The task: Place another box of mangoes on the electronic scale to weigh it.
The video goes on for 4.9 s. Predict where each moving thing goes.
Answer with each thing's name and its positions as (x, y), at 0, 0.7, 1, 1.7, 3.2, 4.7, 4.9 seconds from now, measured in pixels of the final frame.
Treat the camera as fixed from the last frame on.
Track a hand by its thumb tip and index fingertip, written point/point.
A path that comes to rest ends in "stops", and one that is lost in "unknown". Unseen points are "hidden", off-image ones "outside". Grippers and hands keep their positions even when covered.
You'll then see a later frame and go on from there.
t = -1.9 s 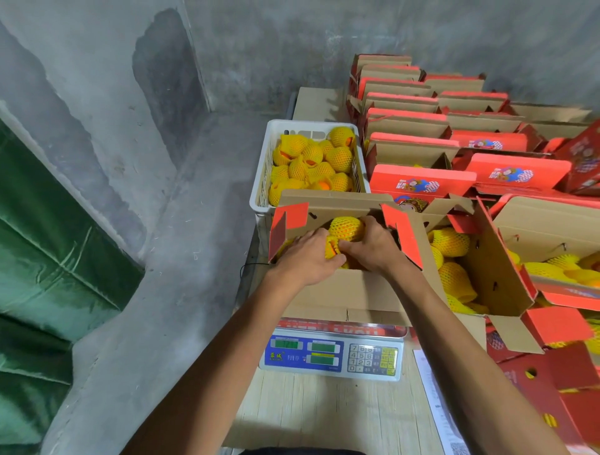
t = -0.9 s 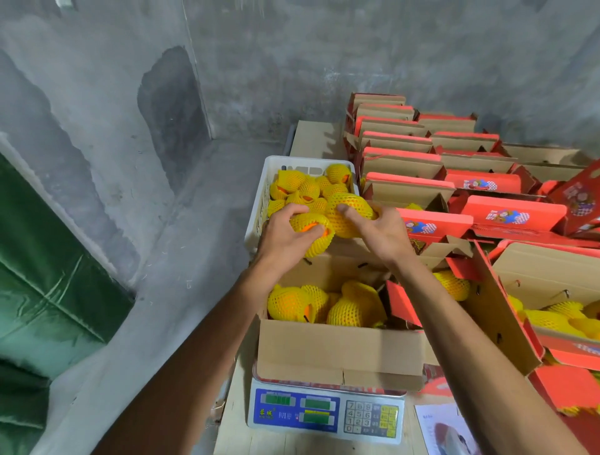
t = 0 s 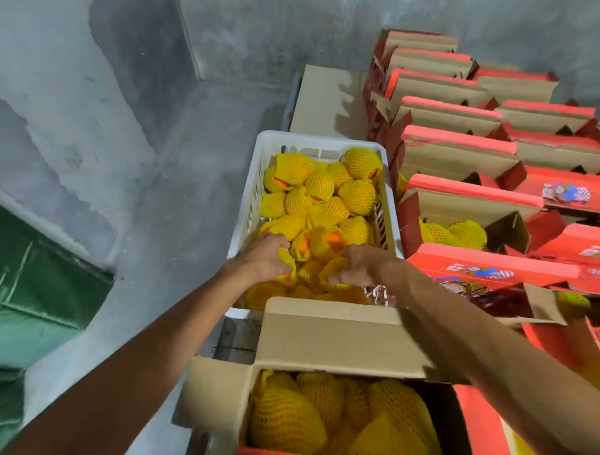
mango in yellow foam net: (320, 185) (320, 185) (316, 195) (304, 208) outside hidden hidden
mango in yellow foam net: (362, 163) (362, 163) (362, 163) (357, 161) (463, 428) hidden hidden
left hand: (294, 270)/(289, 245) (298, 220)/(298, 208) (306, 229)/(293, 189) (314, 227)/(294, 197) outside/(368, 383) outside/(385, 439) outside/(382, 436)
right hand: (328, 280)/(348, 262) (316, 200)/(317, 169) (308, 200)/(321, 181) (347, 177)/(369, 150) (484, 430)/(446, 417) outside/(388, 428) outside/(373, 437)

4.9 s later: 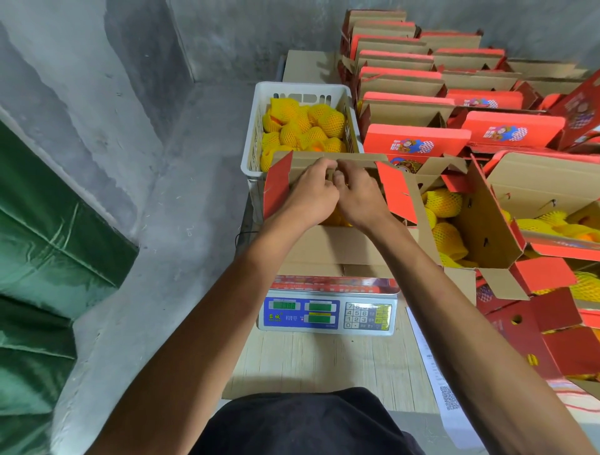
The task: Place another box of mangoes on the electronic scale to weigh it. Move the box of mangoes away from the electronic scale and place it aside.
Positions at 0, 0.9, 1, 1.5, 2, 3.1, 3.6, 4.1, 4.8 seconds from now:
red cardboard mango box: (336, 230) (336, 230) (336, 230) (337, 228) (337, 228) (502, 168) outside outside outside
left hand: (325, 183)/(334, 164) (319, 163)/(323, 149) (304, 161)/(311, 150) (263, 177)/(264, 177) (274, 180)/(280, 194) (507, 87)/(499, 123) outside outside outside
right hand: (339, 174)/(332, 173) (336, 154)/(341, 147) (351, 154)/(360, 145) (411, 197)/(395, 198) (403, 190)/(381, 204) outside outside outside outside

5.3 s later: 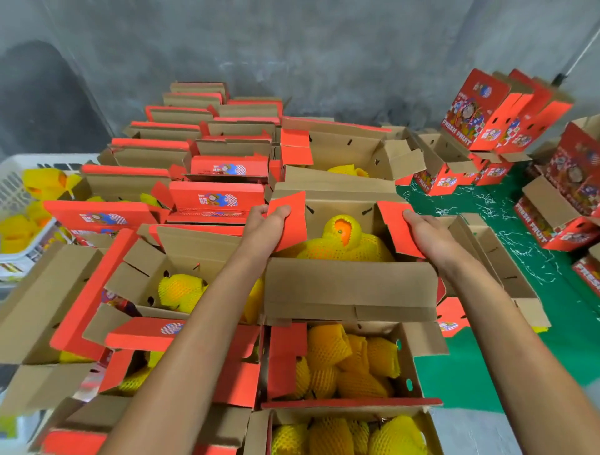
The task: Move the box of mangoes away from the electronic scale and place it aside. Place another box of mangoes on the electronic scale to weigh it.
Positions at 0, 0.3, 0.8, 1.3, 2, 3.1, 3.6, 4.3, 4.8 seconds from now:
red cardboard mango box: (342, 158) (342, 158) (339, 169) (336, 146) (173, 125) outside outside outside outside
left hand: (286, 206)/(277, 208) (304, 174)/(296, 167) (327, 188)/(325, 177) (313, 156)/(311, 160) (127, 142)/(120, 149) outside outside outside outside
right hand: (406, 208)/(404, 223) (373, 170)/(381, 159) (347, 145)/(345, 132) (356, 102)/(345, 96) (151, 38)/(134, 23) outside outside outside outside

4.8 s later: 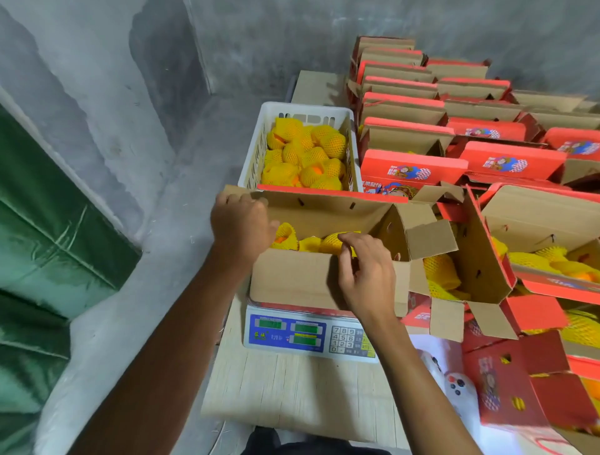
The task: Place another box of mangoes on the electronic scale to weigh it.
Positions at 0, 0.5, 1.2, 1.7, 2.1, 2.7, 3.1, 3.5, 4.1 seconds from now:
mango in yellow foam net: hidden hidden hidden hidden hidden hidden (304, 173) (296, 156) (296, 168)
left hand: (275, 217)/(257, 208) (259, 224)/(267, 221) (213, 258)/(234, 246) (225, 245)/(251, 230) (279, 153)/(278, 142) (293, 168)/(294, 166) (290, 174)/(291, 164) (302, 171)/(295, 134) (305, 175)/(286, 157)
right hand: (347, 250)/(343, 240) (339, 255)/(333, 247) (361, 274)/(359, 259) (350, 244)/(348, 231) (322, 140)/(327, 134) (308, 174)/(315, 150) (307, 184)/(309, 165) (282, 155)/(302, 143) (318, 203)/(312, 182)

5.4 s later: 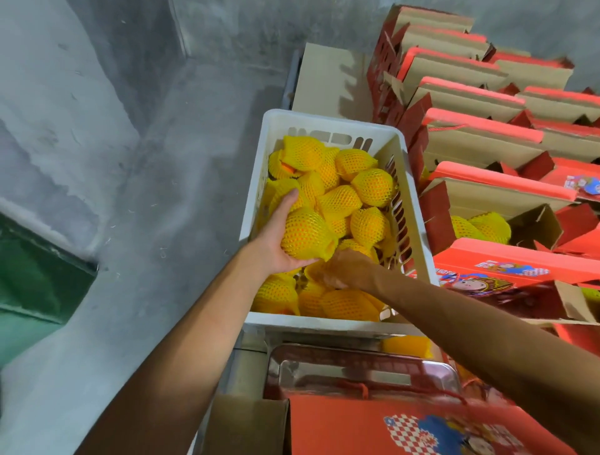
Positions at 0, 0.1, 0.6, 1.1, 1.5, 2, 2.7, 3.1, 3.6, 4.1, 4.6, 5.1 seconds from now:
mango in yellow foam net: (307, 235) (309, 235) (310, 246) outside outside outside outside outside outside outside outside outside
mango in yellow foam net: (284, 196) (288, 195) (325, 206) hidden hidden hidden hidden hidden hidden outside hidden hidden
mango in yellow foam net: (319, 273) (317, 273) (342, 265) outside hidden outside hidden hidden hidden hidden hidden hidden
left hand: (304, 191)/(303, 217) (307, 191)/(306, 216) (328, 210)/(316, 224) outside/(402, 418) unknown
right hand: (320, 271)/(330, 258) (313, 271)/(325, 259) (314, 251)/(331, 241) outside/(523, 440) outside outside unknown

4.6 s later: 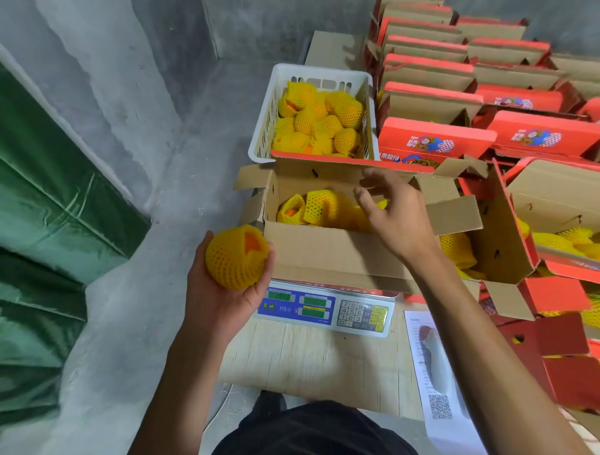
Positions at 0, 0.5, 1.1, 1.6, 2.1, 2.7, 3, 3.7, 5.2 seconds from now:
mango in yellow foam net: (237, 257) (243, 252) (288, 222) (297, 216) (294, 218) (336, 195) (346, 218) (346, 218) hidden
mango in yellow foam net: (326, 208) (326, 208) (326, 208) (326, 208) (326, 208) (326, 208) (326, 208) (326, 208) (318, 195)
left hand: (218, 229)/(251, 235) (224, 230)/(250, 230) (275, 210)/(286, 200) (299, 206)/(276, 187) (295, 209)/(284, 192) (289, 188)/(282, 170) (262, 203)/(263, 182) (246, 229)/(253, 219) (260, 198)/(263, 192)
right hand: (359, 189)/(362, 174) (290, 222)/(289, 209) (275, 239)/(293, 190) (325, 200)/(326, 192) (337, 198)/(325, 188) (320, 213)/(354, 165) (348, 213)/(380, 180) (350, 216)/(376, 189) (306, 205)/(334, 192)

